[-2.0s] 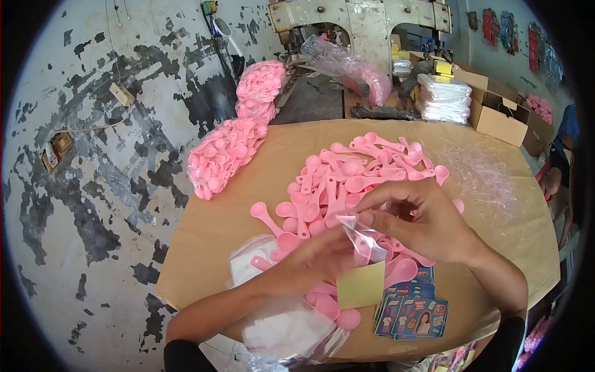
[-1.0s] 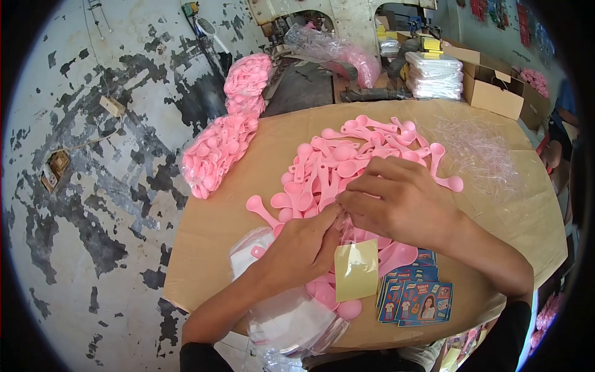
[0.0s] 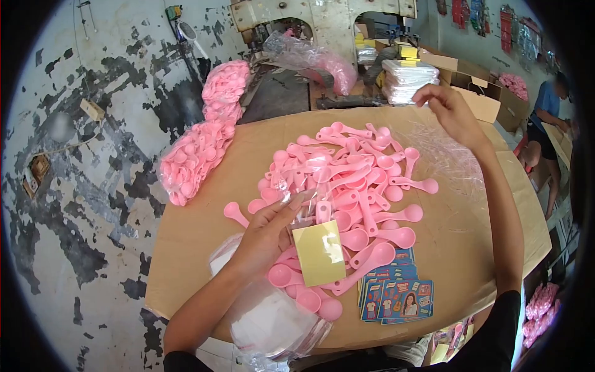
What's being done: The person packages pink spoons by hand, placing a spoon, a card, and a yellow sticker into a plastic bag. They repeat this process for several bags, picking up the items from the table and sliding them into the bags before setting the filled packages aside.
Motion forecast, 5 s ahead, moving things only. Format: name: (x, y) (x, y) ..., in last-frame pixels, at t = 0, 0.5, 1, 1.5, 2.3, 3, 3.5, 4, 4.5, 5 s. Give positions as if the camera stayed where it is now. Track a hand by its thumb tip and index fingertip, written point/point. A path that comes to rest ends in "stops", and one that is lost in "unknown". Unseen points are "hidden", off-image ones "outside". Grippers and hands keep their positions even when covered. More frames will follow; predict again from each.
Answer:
clear packet with yellow-backed card and pink spoon: (318, 242) (305, 251) (316, 243) (320, 249) (449, 269) hidden hidden hidden hidden hidden
clear plastic bag: hidden hidden hidden hidden hidden hidden hidden (287, 301) (376, 252) (324, 190)
left hand: (295, 202)/(309, 193) (295, 207)/(310, 187) (297, 212)/(312, 193) (300, 226)/(313, 216) (257, 184)/(257, 168) (245, 313)/(249, 308) (264, 343)/(268, 330) (282, 348)/(285, 328) (336, 344)/(329, 282) (322, 190)/(328, 187)
right hand: (426, 105)/(418, 100) (326, 224)/(316, 210) (329, 213)/(318, 204) (354, 214)/(338, 216) (449, 240)/(435, 232) (290, 311)/(297, 292) (300, 304)/(301, 291) (305, 300)/(303, 292) (384, 228)/(371, 227) (407, 288)/(413, 268)

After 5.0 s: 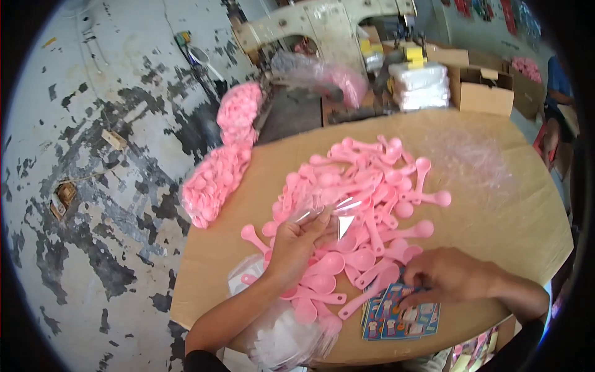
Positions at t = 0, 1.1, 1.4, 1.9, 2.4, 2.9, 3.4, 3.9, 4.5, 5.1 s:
clear plastic bag: (325, 214) (269, 202) (261, 198) (288, 205) (298, 202) (301, 215) (307, 222) (310, 218) (288, 206) (370, 178)
blue printed card with yellow back: (412, 316) (345, 167) (339, 198) (336, 216) (329, 207) (320, 222) (291, 222) (292, 221) (273, 210) (356, 180)
pink plastic spoon: (430, 198) (430, 198) (430, 198) (430, 198) (430, 198) (430, 198) (432, 197) (415, 180) (386, 173) (409, 163)
left hand: (323, 215)/(331, 210) (273, 201)/(286, 189) (267, 196)/(275, 183) (293, 208)/(306, 196) (295, 211)/(315, 206) (316, 235)/(311, 190) (315, 231)/(303, 196) (316, 231)/(300, 194) (275, 208)/(278, 179) (284, 212)/(302, 185)
right hand: (406, 310)/(415, 289) (341, 183)/(335, 176) (338, 210)/(332, 201) (336, 224)/(335, 223) (338, 214)/(328, 209) (328, 225)/(326, 222) (422, 204)/(422, 197) (421, 189)/(423, 176) (387, 180)/(392, 173) (411, 160)/(409, 142)

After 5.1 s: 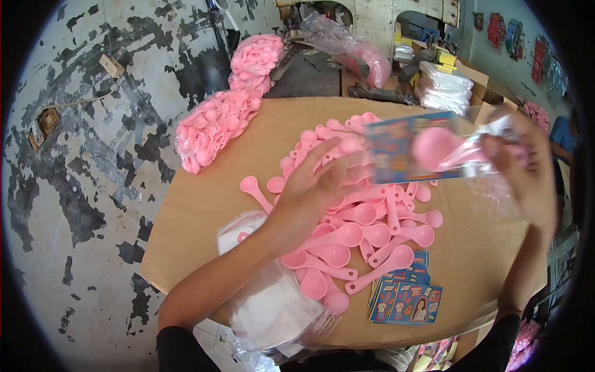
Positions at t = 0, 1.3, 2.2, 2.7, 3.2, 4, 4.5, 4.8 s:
clear plastic bag: (437, 149) (371, 254) (362, 229) (370, 228) (372, 225) (379, 234) (388, 226) (503, 312)
blue printed card with yellow back: (413, 149) (365, 269) (360, 240) (370, 239) (372, 236) (379, 238) (389, 233) (500, 316)
pink plastic spoon: (456, 150) (389, 233) (383, 205) (391, 201) (386, 201) hidden hidden hidden
left hand: (341, 161)/(343, 141) (369, 211)/(379, 200) (353, 178)/(364, 176) (359, 184)/(370, 173) (363, 188)/(379, 174) (357, 215)/(370, 209) (375, 222)/(375, 191) unknown
right hand: (484, 143)/(479, 128) (388, 200)/(390, 183) (488, 154)/(486, 150) (394, 212)/(384, 187) (394, 197)/(382, 183) (412, 201)/(397, 204) (401, 214)/(393, 187) (520, 299)/(528, 274)

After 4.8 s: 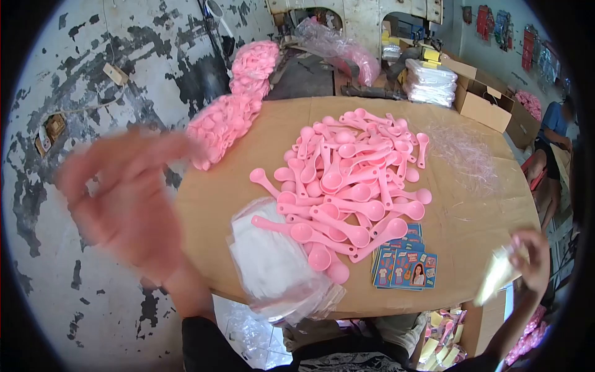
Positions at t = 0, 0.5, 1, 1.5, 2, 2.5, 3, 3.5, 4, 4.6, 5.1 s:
left hand: (133, 221)/(102, 158) (283, 346)/(287, 335) (303, 325)/(296, 317) (291, 320)/(286, 318) (294, 309)/(290, 309) (294, 306)/(291, 307) (292, 305)/(290, 306) (284, 304)/(283, 306) (275, 304)/(277, 306) (240, 310)/(243, 308) (286, 308)/(273, 280)
right hand: (512, 259)/(517, 237) (445, 318)/(450, 310) (409, 307)/(413, 303) (409, 309)/(412, 307) (414, 300)/(417, 298) (416, 294)/(419, 293) (417, 290)/(419, 290) (416, 286)/(418, 287) (421, 279)/(423, 281) (451, 271)/(449, 274) (349, 275)/(355, 263)

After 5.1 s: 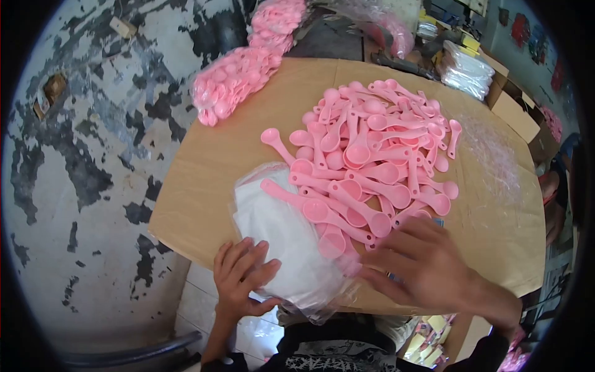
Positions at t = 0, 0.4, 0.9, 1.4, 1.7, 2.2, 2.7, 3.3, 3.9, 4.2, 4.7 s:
clear plastic bag: hidden (310, 244) (340, 198) (357, 139) (332, 122) (305, 113) (301, 115) (331, 122) (335, 124) (332, 119) (325, 120)
blue printed card with yellow back: (428, 272) (428, 272) (428, 272) (427, 267) (436, 208) (396, 176) (387, 152) (371, 168) (370, 161) (373, 149) (369, 156)
left hand: (286, 296)/(276, 263) (294, 297)/(286, 264) (331, 293)/(314, 203) (362, 118)/(368, 115) (360, 138)/(366, 133) (367, 136)/(377, 138) (339, 112)/(354, 115) (353, 130)/(364, 134) (356, 133)/(368, 131) (336, 114)/(352, 108) (331, 112)/(349, 111)
right hand: (368, 275)/(377, 262) (325, 242)/(333, 228) (397, 186)/(386, 194) (439, 262)/(446, 246) (447, 203)/(444, 207) (406, 178)/(402, 179) (395, 156)/(393, 157) (390, 175)/(388, 174) (389, 173)/(384, 176) (392, 167)/(382, 161) (388, 173)/(378, 170)

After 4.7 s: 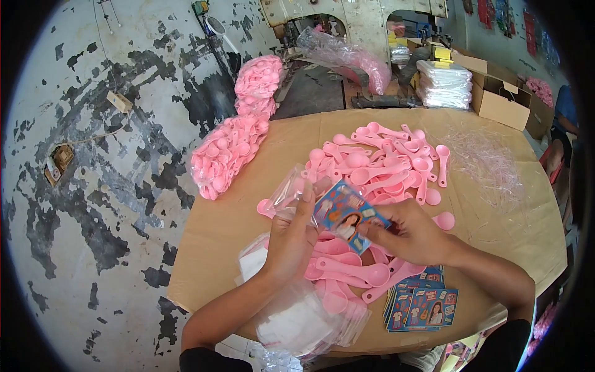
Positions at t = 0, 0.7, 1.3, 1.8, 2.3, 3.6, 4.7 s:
clear plastic bag: (299, 195) (327, 212) (331, 232) (305, 215) (298, 202) (300, 203) (294, 196)
blue printed card with yellow back: (351, 216) (350, 224) (340, 234) (298, 221) (278, 206) (282, 207) (272, 196)
pink plastic spoon: (356, 271) (356, 271) (356, 271) (356, 271) (358, 264) (393, 193) (396, 182)
left hand: (302, 189)/(322, 179) (358, 221)/(367, 207) (342, 224)/(349, 191) (332, 227)/(312, 182) (311, 203)/(294, 167) (326, 214)/(304, 178) (312, 193)/(284, 164)
right hand: (365, 232)/(358, 229) (364, 245)/(355, 236) (372, 242)/(358, 234) (378, 214)/(366, 220) (369, 267)/(366, 255) (383, 211)/(376, 201) (403, 189)/(394, 181)

